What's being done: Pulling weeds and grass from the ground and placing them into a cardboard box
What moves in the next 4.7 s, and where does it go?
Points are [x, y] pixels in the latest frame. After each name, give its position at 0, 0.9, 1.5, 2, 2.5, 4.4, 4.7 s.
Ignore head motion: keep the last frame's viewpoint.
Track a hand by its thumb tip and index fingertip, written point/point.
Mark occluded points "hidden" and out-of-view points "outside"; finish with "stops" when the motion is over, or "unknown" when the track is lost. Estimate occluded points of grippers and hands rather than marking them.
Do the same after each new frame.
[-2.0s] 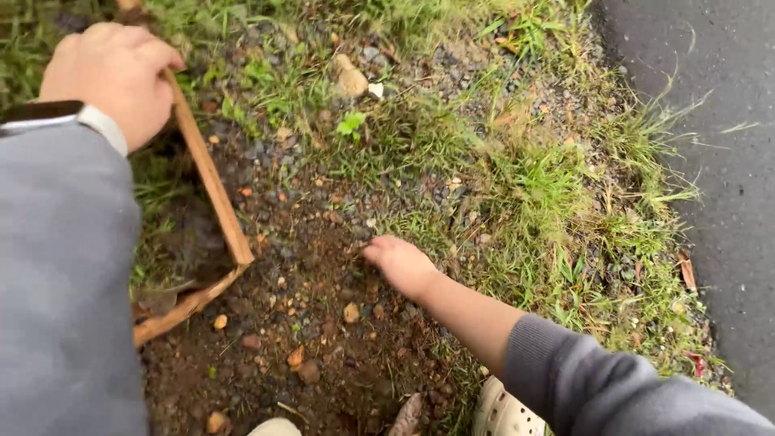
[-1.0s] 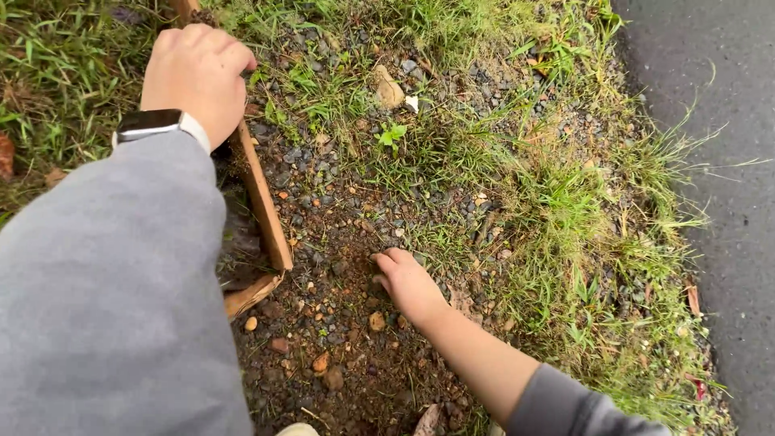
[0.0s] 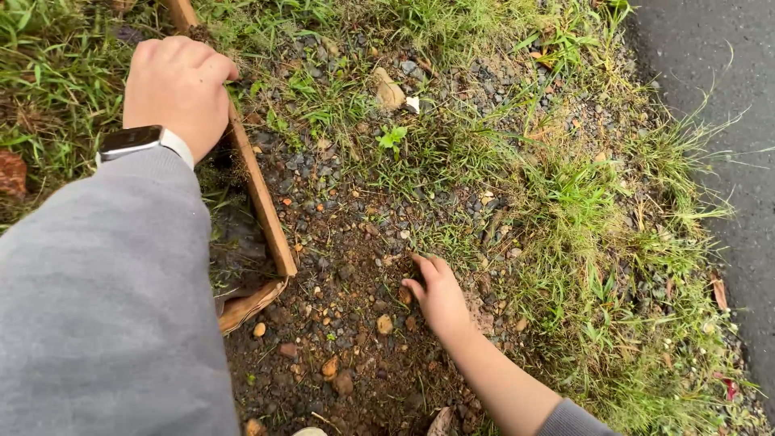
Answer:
small green grass tuft: [451, 242] [451, 242] [451, 242] [451, 242] [451, 242] [439, 221] [441, 225]
left hand: [213, 81]/[230, 77] [208, 82]/[216, 82] [190, 83]/[202, 83] [183, 77]/[192, 77] [155, 76]/[169, 71] unknown
right hand: [403, 282]/[414, 254] [472, 270]/[463, 267] [435, 287]/[430, 286] [393, 288]/[392, 294] [420, 280]/[415, 275] [411, 243]/[418, 243] [428, 244]/[424, 241]

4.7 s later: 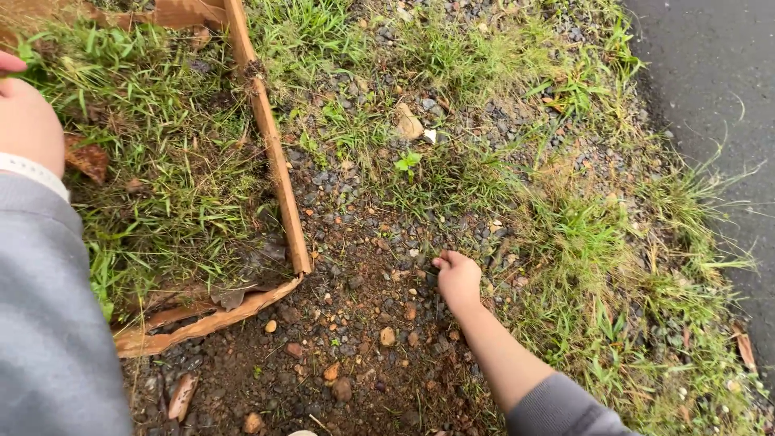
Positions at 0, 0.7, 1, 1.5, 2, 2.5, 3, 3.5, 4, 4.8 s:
small green grass tuft: [454, 247] [435, 251] [435, 261] [461, 272] hidden hidden hidden hidden hidden hidden
left hand: [12, 122]/[0, 135] [106, 94]/[131, 84] [94, 92]/[117, 86] [102, 84]/[134, 82] [50, 91]/[62, 75] [62, 103]/[81, 90] [70, 107]/[96, 103] [74, 112]/[106, 112] [115, 115]/[139, 125] [114, 120]/[136, 135]
right hand: [441, 263]/[437, 260] [441, 267]/[443, 266] [435, 272]/[445, 279] [465, 285]/[485, 289] [441, 219]/[452, 227] [443, 295]/[462, 245] [447, 287]/[467, 265] [466, 287]/[465, 252] [465, 288]/[462, 277] [478, 295]/[461, 278]

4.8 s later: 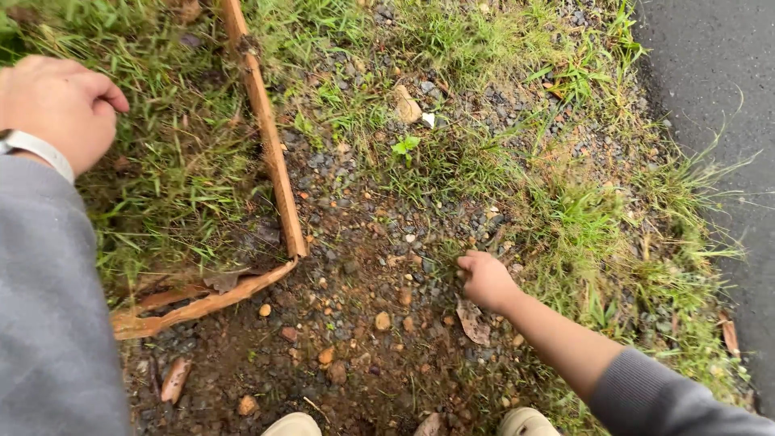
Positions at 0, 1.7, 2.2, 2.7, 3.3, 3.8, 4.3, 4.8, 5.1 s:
brown cardboard box: [151, 151] [132, 124] [169, 141] stops
left hand: [98, 94]/[122, 110] outside [98, 269]/[127, 217] outside [295, 238]/[311, 195] [291, 245]/[317, 209] [286, 271]/[318, 238] [288, 268]/[318, 238] [298, 263]/[325, 232]
right hand: [472, 279]/[455, 263] [315, 117]/[314, 126] [459, 227]/[455, 209] [485, 270]/[483, 251] [472, 265]/[466, 238] [457, 281]/[462, 255] [478, 267]/[461, 263] [479, 274]/[457, 268] [457, 256]/[462, 241]

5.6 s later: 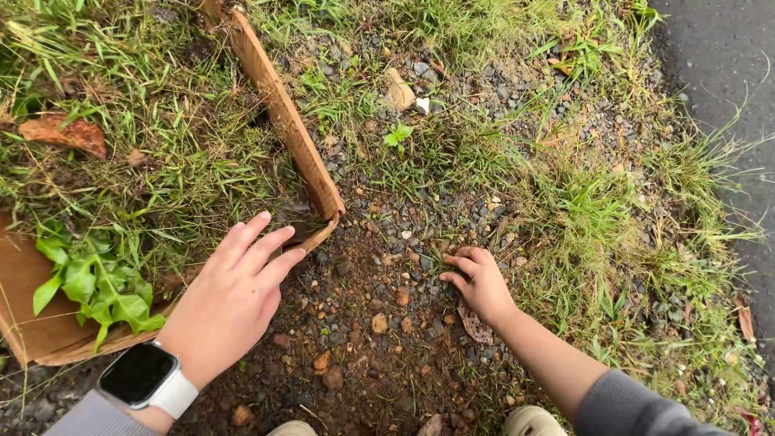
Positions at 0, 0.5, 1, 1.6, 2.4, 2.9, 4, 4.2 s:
small thin grass tuft: [448, 249] [451, 252] [465, 249] [355, 90] hidden hidden hidden hidden
left hand: [274, 285]/[301, 251] [281, 284]/[308, 253] [284, 278]/[313, 249] [290, 293]/[315, 268] [275, 288]/[301, 256] [266, 302]/[291, 264] [269, 307]/[288, 271] [269, 308]/[290, 271]
right hand: [443, 279]/[445, 260] [458, 258]/[450, 257] [467, 259]/[461, 257] [347, 117]/[349, 83] [515, 265]/[488, 259] [526, 226]/[525, 192] [574, 226]/[562, 229] [577, 228]/[563, 231]

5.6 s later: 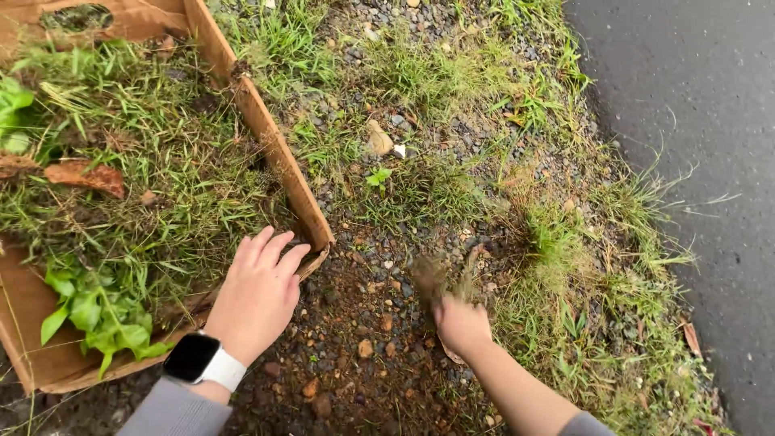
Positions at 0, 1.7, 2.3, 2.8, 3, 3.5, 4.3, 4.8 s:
right hand: [438, 302]/[443, 319] [542, 256]/[544, 246] [546, 257]/[544, 259] [546, 262]/[545, 259] [548, 261]/[551, 250] [557, 307]/[563, 269] [535, 273]/[526, 236] [549, 261]/[547, 237]

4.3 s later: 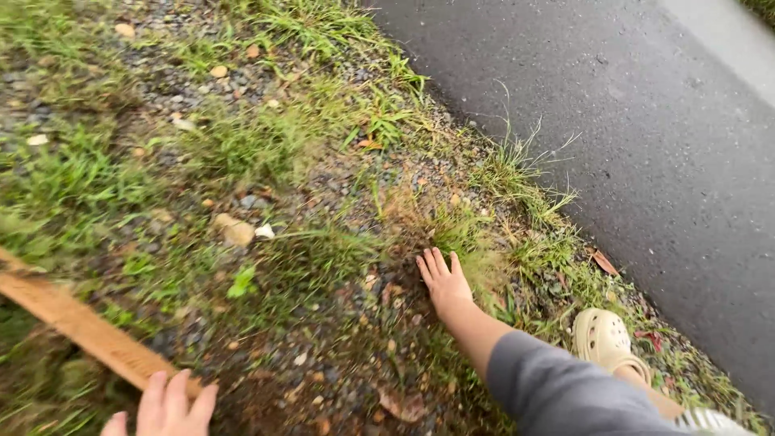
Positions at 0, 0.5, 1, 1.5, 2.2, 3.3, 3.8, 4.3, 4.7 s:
large grass clump with dry roots: [451, 235] [451, 236] [448, 239] [445, 239] [452, 220] [435, 263] [437, 272] [439, 259] [436, 252]
left hand: [198, 409]/[212, 384] [245, 400]/[244, 373] [231, 392]/[236, 378] [249, 374]/[256, 349] [241, 434]/[244, 387] outside/[238, 398] [223, 421]/[238, 397] [207, 433]/[235, 400] [214, 422]/[241, 393]
right hand: [439, 295]/[417, 261] [453, 267]/[442, 244] [462, 273]/[449, 264] [458, 265]/[446, 260] [473, 212]/[471, 214] [467, 261]/[459, 259] [458, 271]/[459, 271] [460, 267]/[459, 276] [468, 257]/[453, 258]

